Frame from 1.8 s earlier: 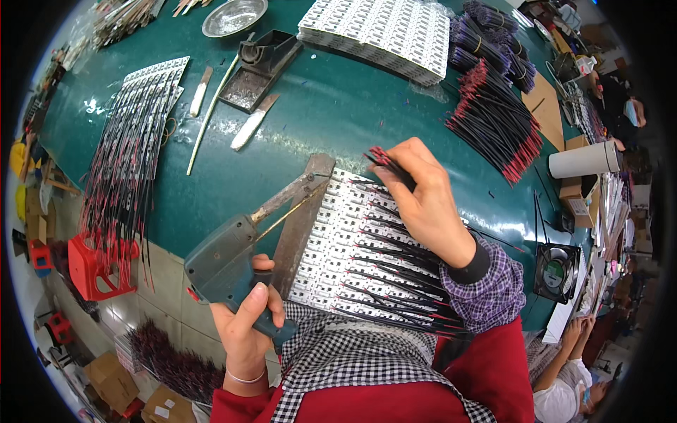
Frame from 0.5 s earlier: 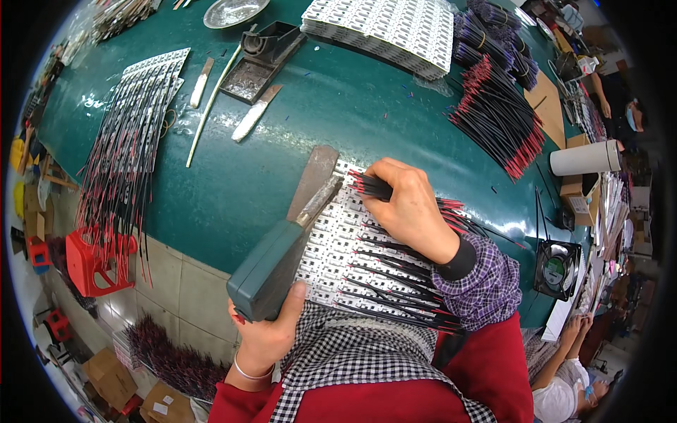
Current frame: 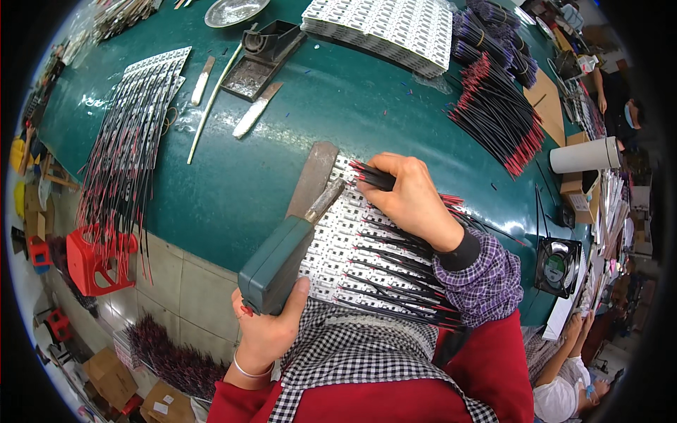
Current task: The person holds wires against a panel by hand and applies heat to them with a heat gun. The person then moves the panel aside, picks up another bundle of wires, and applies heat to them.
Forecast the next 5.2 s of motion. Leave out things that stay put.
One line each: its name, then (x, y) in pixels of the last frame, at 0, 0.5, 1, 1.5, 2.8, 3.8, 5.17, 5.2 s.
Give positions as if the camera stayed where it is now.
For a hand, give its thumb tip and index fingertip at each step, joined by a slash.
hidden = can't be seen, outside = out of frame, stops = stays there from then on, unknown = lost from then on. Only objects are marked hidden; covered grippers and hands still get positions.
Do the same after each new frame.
dark green soldering gun: (277, 262) (253, 272) (250, 276) (262, 273) (272, 273) (250, 286) (257, 287) (259, 287)
bundle of black and red wires: (379, 179) (388, 178) (377, 196) (373, 197) (372, 181) (368, 208) stops
left hand: (304, 284)/(295, 273) (289, 291)/(272, 266) (286, 295)/(270, 270) (293, 292)/(282, 275) (296, 292)/(288, 281) (284, 305)/(270, 283) (287, 305)/(278, 293) (287, 305)/(279, 293)
right hand: (365, 188)/(371, 178) (383, 184)/(378, 169) (364, 203)/(367, 191) (364, 204)/(364, 191) (362, 193)/(368, 189) (361, 215)/(362, 206) stops

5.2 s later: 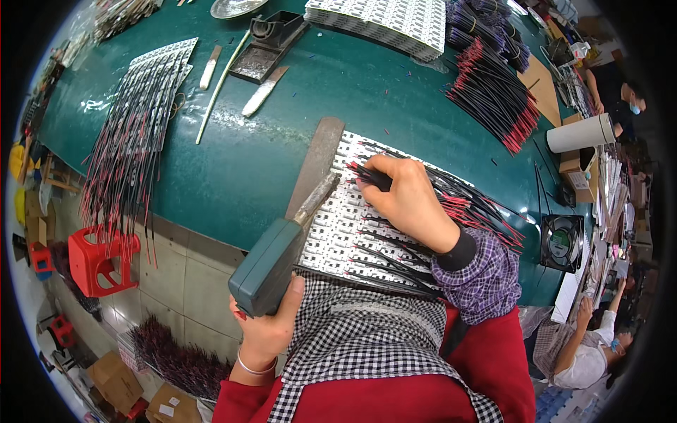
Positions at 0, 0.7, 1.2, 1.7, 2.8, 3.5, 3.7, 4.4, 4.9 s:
dark green soldering gun: (267, 264) (253, 270) (253, 277) (271, 271) (263, 279) (257, 286) (265, 284) (266, 289) (249, 282)
bundle of black and red wires: (376, 179) (375, 175) (374, 194) (370, 192) (371, 187) (367, 203) (366, 202) (368, 202) (373, 195)
left hand: (296, 282)/(287, 270) (285, 287)/(270, 266) (288, 295)/(270, 269) (295, 289)/(288, 275) (289, 296)/(277, 280) (285, 301)/(270, 279) (290, 300)/(281, 283) (290, 304)/(283, 292) (278, 298)/(267, 286)
right hand: (366, 185)/(369, 178) (363, 183)/(369, 177) (365, 202)/(366, 190) (359, 199)/(362, 190) (357, 195)/(362, 188) (356, 208)/(362, 200) (356, 209)/(360, 201) (357, 210)/(361, 200) (360, 204)/(358, 191)

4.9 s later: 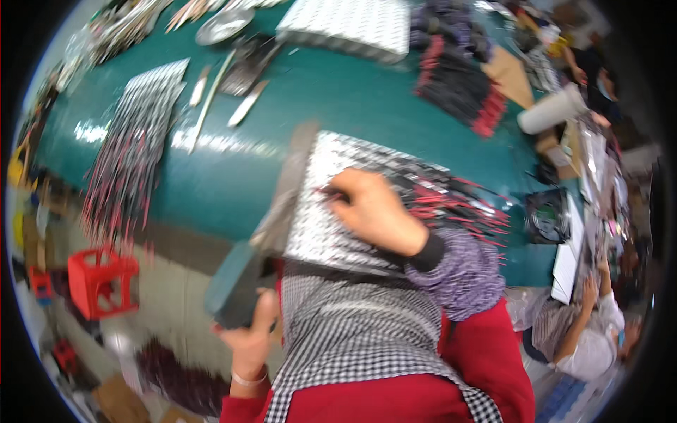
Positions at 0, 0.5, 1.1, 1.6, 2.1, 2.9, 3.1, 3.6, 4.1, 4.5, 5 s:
dark green soldering gun: (235, 283) (202, 281) (149, 275) (151, 255) (174, 287) (240, 299) (241, 300) (254, 297) (250, 302) (257, 301) (239, 316)
bundle of black and red wires: (341, 194) (282, 189) (289, 193) (309, 178) (324, 206) (333, 212) (334, 213) (330, 213) (331, 211) (331, 208) (342, 211)
left hand: (263, 297)/(252, 286) (107, 262)/(99, 267) (189, 286)/(185, 276) (185, 260)/(179, 242) (208, 301)/(195, 280) (269, 312)/(253, 292) (270, 310)/(255, 294) (280, 309)/(269, 297) (276, 313)/(267, 304) (280, 314)/(272, 307) (267, 321)/(254, 305)
right hand: (329, 203)/(326, 192) (288, 199)/(292, 194) (296, 200)/(296, 195) (323, 190)/(313, 173) (326, 211)/(316, 202) (322, 218)/(324, 210) (322, 220)/(322, 210) (321, 220)/(323, 212) (320, 217)/(325, 211) (317, 217)/(327, 212) (336, 217)/(329, 207)

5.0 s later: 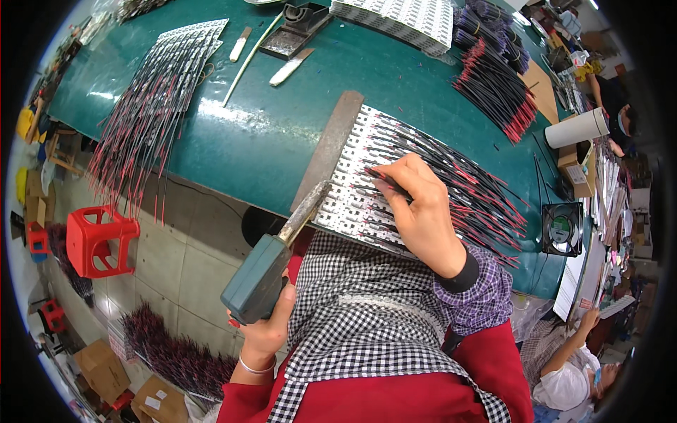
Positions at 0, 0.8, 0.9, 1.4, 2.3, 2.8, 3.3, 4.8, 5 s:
dark green soldering gun: (257, 277) (267, 276) (268, 276) (278, 273) (259, 285) (260, 286) (273, 284) (252, 296) (260, 298)
bundle of black and red wires: (392, 183) (376, 196) (375, 198) (374, 198) (375, 195) (374, 211) (371, 209) (372, 222) (369, 220)
left hand: (286, 287)/(276, 268) (295, 289)/(286, 273) (293, 289)/(284, 272) (301, 290)/(294, 279) (291, 296)/(282, 279) (284, 297)/(274, 279) (297, 298)/(287, 283) (277, 307)/(266, 288) (283, 309)/(271, 289)
right hand: (385, 188)/(381, 177) (370, 201)/(365, 191) (368, 202)/(364, 192) (364, 201)/(365, 195) (364, 199)/(367, 194) (363, 217)/(363, 204) (361, 213)/(365, 207) (362, 225)/(361, 214) (358, 225)/(361, 215)

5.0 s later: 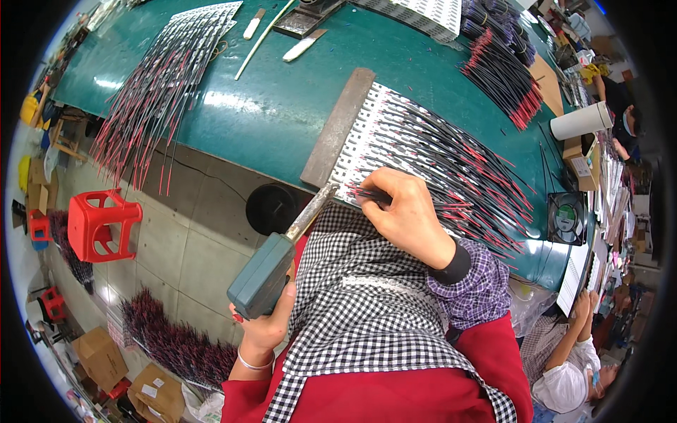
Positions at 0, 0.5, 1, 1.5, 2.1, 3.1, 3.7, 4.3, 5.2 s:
dark green soldering gun: (262, 275) (274, 272) (271, 278) (243, 270) (301, 170) (158, 261) (249, 189) (227, 159) (233, 171)
bundle of black and red wires: (377, 196) (375, 196) (375, 194) (379, 191) (523, 135) hidden hidden (503, 117) hidden
white circuit panel with wires: (401, 161) (401, 161) (401, 161) (401, 161) (401, 161) (294, 135) (184, 45) stops
rusty flat metal bar: (337, 128) (337, 128) (337, 128) (337, 128) (337, 128) (337, 128) (337, 128) (299, 111) (312, 105)
white circuit panel: (418, 6) (418, 6) (418, 6) (418, 6) (418, 6) (418, 6) outside (424, 128) (387, 149)
left hand: (285, 287)/(274, 266) (297, 286)/(290, 274) (294, 290)/(285, 274) (277, 277)/(263, 256) (315, 181)/(294, 162) (166, 236)/(152, 234) (268, 187)/(248, 178) (268, 167)/(243, 151) (261, 173)/(242, 161)
right hand: (365, 200)/(368, 190) (365, 199)/(365, 190) (363, 197)/(364, 185) (369, 196)/(364, 187) (457, 100)/(465, 78) (361, 106)/(349, 67) (409, 22)/(412, 4) (444, 179)/(437, 148) (467, 123)/(473, 93)

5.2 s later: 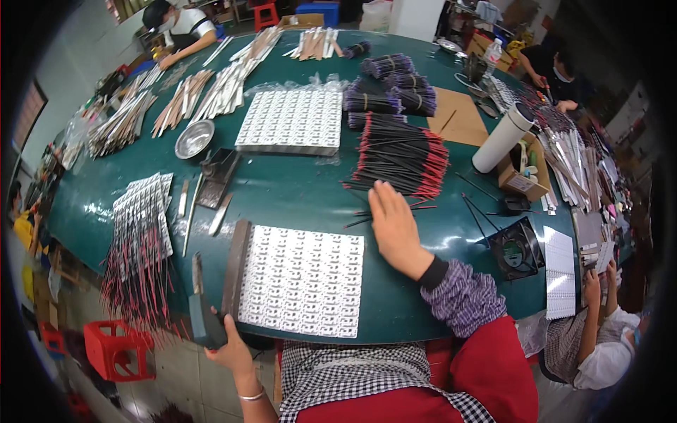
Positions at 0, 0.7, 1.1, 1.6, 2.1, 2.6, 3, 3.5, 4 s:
dark green soldering gun: (205, 319) (164, 340) (134, 399) (193, 310) (262, 296) (291, 290) (307, 296) (313, 296) (307, 298)
bundle of black and red wires: hidden (400, 161) (425, 195) (428, 202) (390, 241) (386, 240) stops
left hand: (225, 317)/(210, 311) (185, 328)/(173, 324) (106, 385)/(99, 380) (231, 322)/(203, 299) (303, 315)/(274, 288) (322, 304)/(307, 289) (331, 309)/(319, 300) stops
right hand: (374, 222)/(368, 193) (395, 173)/(396, 163) (412, 189)/(415, 179) (408, 197)/(414, 195) (375, 247)/(376, 238) stops

